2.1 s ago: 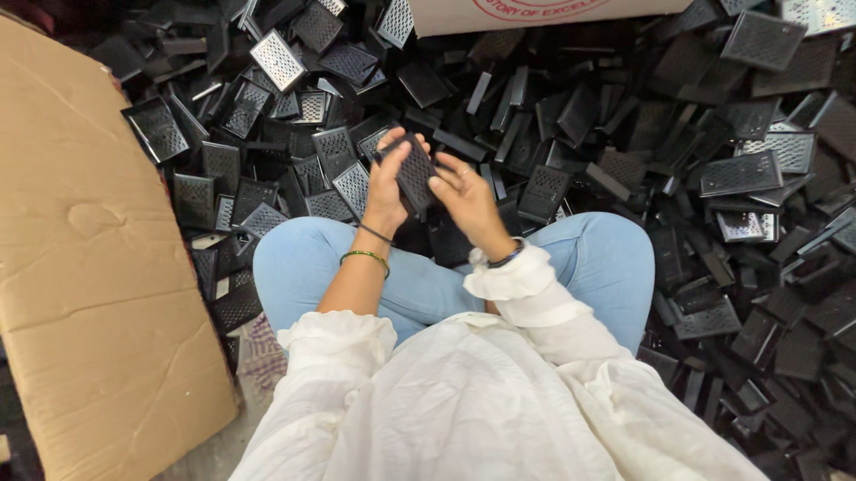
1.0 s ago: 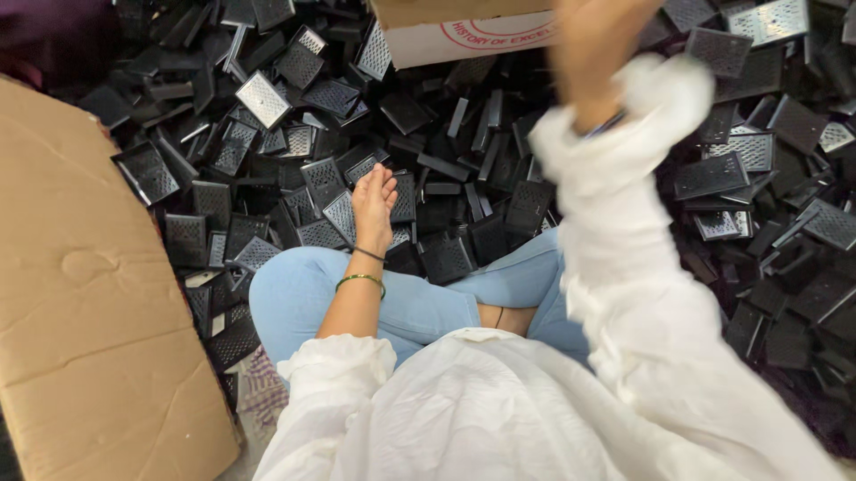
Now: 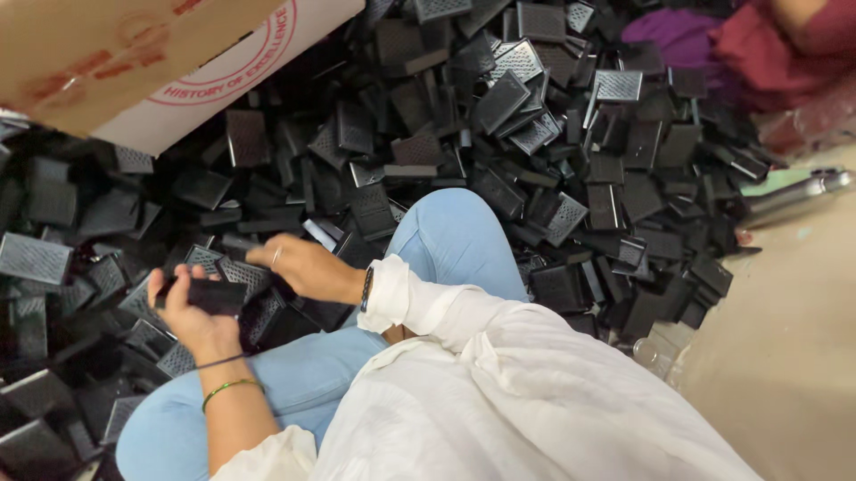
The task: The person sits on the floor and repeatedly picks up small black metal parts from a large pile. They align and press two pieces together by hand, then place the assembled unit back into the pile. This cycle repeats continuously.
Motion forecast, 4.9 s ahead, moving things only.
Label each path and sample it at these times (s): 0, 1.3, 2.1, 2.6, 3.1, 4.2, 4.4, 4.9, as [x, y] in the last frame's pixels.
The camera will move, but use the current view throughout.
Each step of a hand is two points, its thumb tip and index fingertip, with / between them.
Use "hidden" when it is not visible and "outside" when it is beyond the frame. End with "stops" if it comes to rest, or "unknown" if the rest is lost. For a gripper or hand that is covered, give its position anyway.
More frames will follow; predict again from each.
black perforated metal case: [203, 297] [345, 220] [405, 188] [372, 156] hidden hidden hidden hidden
black perforated metal case: hidden hidden hidden hidden hidden [235, 278] [241, 268] [251, 261]
left hand: [176, 274]/[165, 267] [281, 201]/[319, 177] [381, 156]/[393, 142] [374, 173]/[357, 164] unknown
right hand: [271, 271]/[247, 256] [356, 256]/[354, 217] [435, 197]/[418, 184] [415, 181]/[412, 162] [420, 147]/[426, 136] [261, 271]/[268, 251] [259, 254]/[260, 232] [248, 281]/[239, 247]

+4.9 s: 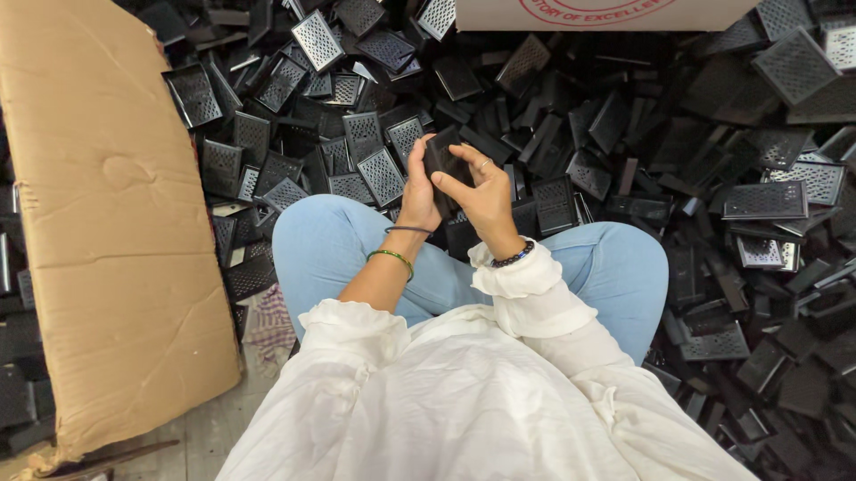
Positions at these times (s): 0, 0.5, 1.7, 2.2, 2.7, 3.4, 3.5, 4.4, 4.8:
black perforated metal case: [447, 166] [449, 170] [482, 94] hidden hidden hidden hidden hidden hidden
black perforated metal cover: hidden hidden hidden hidden [478, 142] [444, 150] [463, 167] [427, 148] [431, 148]
black perforated metal tray: hidden hidden hidden [429, 163] [429, 163] [391, 158] [417, 146] hidden hidden
left hand: [413, 143]/[439, 136] [410, 140]/[440, 130] [457, 155]/[446, 127] [375, 107]/[382, 107] [430, 134]/[420, 131] [399, 116]/[394, 115] [437, 136]/[436, 143] [374, 109]/[424, 107] [403, 111]/[425, 105]
right hand: [437, 179]/[450, 148] [442, 188]/[453, 160] [524, 110]/[533, 79] [479, 125]/[487, 102] [476, 164]/[477, 150] [443, 162]/[448, 152] [461, 164]/[470, 149] [424, 176]/[435, 145] [425, 174]/[436, 144]

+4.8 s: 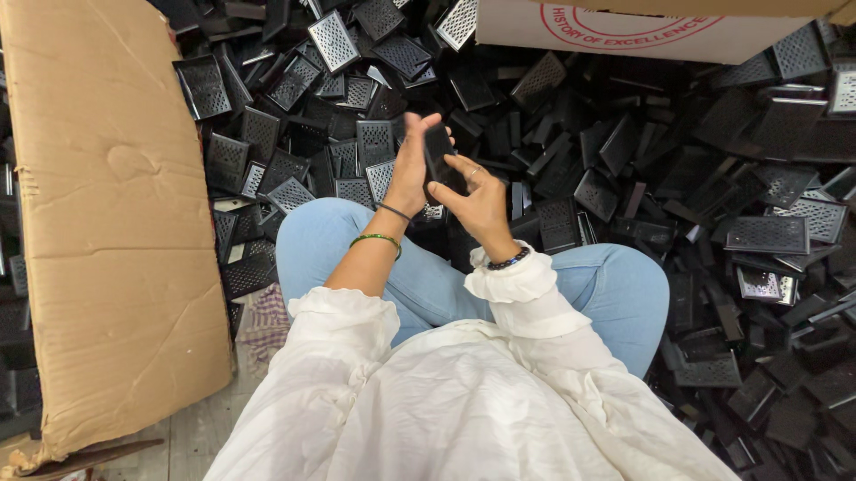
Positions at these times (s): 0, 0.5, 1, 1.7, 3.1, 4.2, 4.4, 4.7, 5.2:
black perforated metal case: hidden hidden hidden [469, 111] [422, 160] hidden hidden hidden hidden
black perforated metal cover: hidden hidden hidden hidden hidden hidden [417, 152] [416, 149] [526, 195]
left hand: [418, 122]/[440, 117] [439, 136]/[442, 111] [370, 114]/[398, 111] [421, 140]/[409, 125] [368, 121]/[415, 112] [395, 121]/[407, 124] [359, 112]/[367, 112] [366, 114]/[372, 113] [414, 183]/[389, 162]
right hand: [435, 187]/[448, 157] [466, 177]/[462, 161] outside [464, 126]/[486, 100] [425, 191]/[437, 158] unknown

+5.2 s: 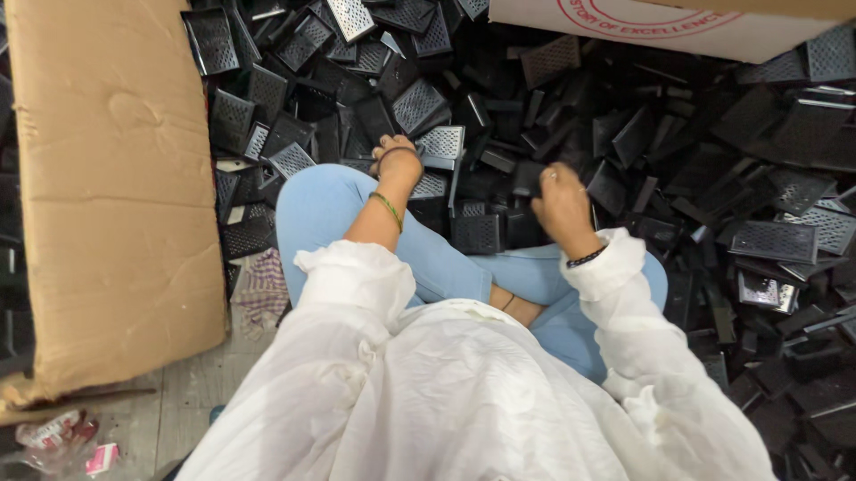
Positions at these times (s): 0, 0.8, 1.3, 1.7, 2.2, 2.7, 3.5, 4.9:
black perforated metal case: hidden [440, 145] [446, 141] [464, 136] [449, 134] hidden hidden hidden
black perforated metal cover: [531, 180] [524, 149] hidden hidden hidden hidden hidden hidden
left hand: [419, 159]/[396, 136] [440, 130]/[424, 114] [395, 94]/[446, 94] [454, 116]/[465, 102] [447, 115]/[450, 87] [393, 94]/[405, 97] [437, 105]/[431, 94] [413, 96]/[439, 102]
right hand: [537, 192]/[546, 169] [511, 165]/[534, 136] [445, 161]/[461, 136] [446, 167]/[463, 136] [479, 146]/[481, 130] outside [444, 145]/[434, 112] [542, 58]/[550, 29]

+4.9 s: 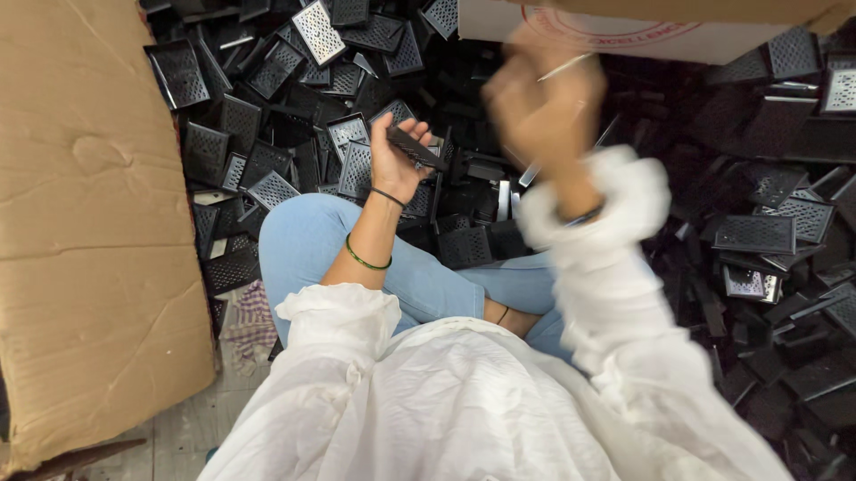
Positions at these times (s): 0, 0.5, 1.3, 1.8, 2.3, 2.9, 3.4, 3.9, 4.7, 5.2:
black perforated metal tray: [416, 148] [430, 156] [431, 190] [451, 188] [454, 192] [447, 190] [467, 164] hidden hidden hidden
black perforated metal cover: hidden [551, 199] [481, 193] hidden hidden hidden hidden hidden hidden hidden
black perforated metal case: hidden hidden hidden hidden hidden hidden hidden hidden [386, 170] [463, 182]
left hand: [388, 115]/[415, 119] [440, 148]/[431, 141] [387, 149]/[435, 139] [426, 160]/[444, 150] [445, 175]/[451, 156] [444, 171]/[442, 151] [470, 195]/[466, 168] [369, 131]/[376, 131] [389, 148]/[379, 131] [454, 171]/[454, 178]
right hand: [514, 76]/[519, 48] [552, 198]/[560, 176] [476, 214]/[490, 184] [440, 217]/[455, 185] [454, 224]/[463, 190] [454, 213]/[460, 184] [491, 188]/[494, 171] [497, 152]/[528, 124] [423, 193]/[439, 168] [461, 193]/[480, 163]

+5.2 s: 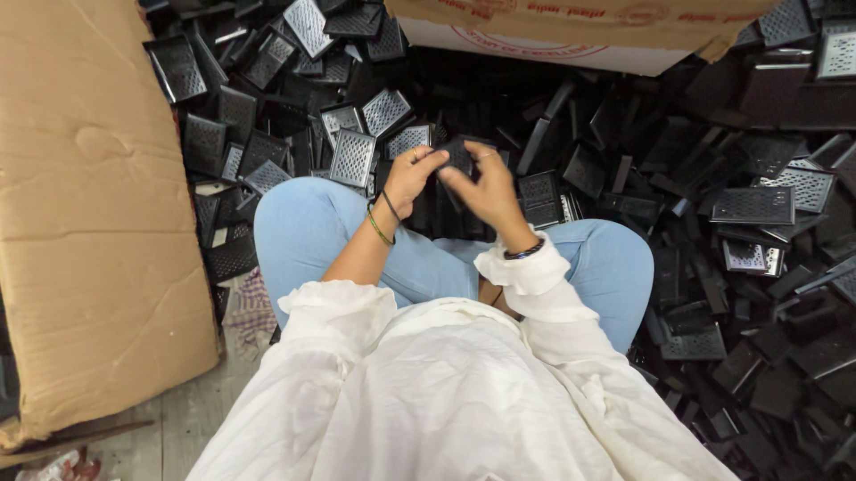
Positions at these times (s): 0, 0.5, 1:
black perforated metal case: [452, 163] [431, 168] [421, 162]
left hand: [444, 152]/[445, 161] [387, 122]/[434, 128] [420, 143]/[421, 114]
right hand: [449, 172]/[467, 142] [423, 183]/[437, 153] [440, 174]/[439, 151]

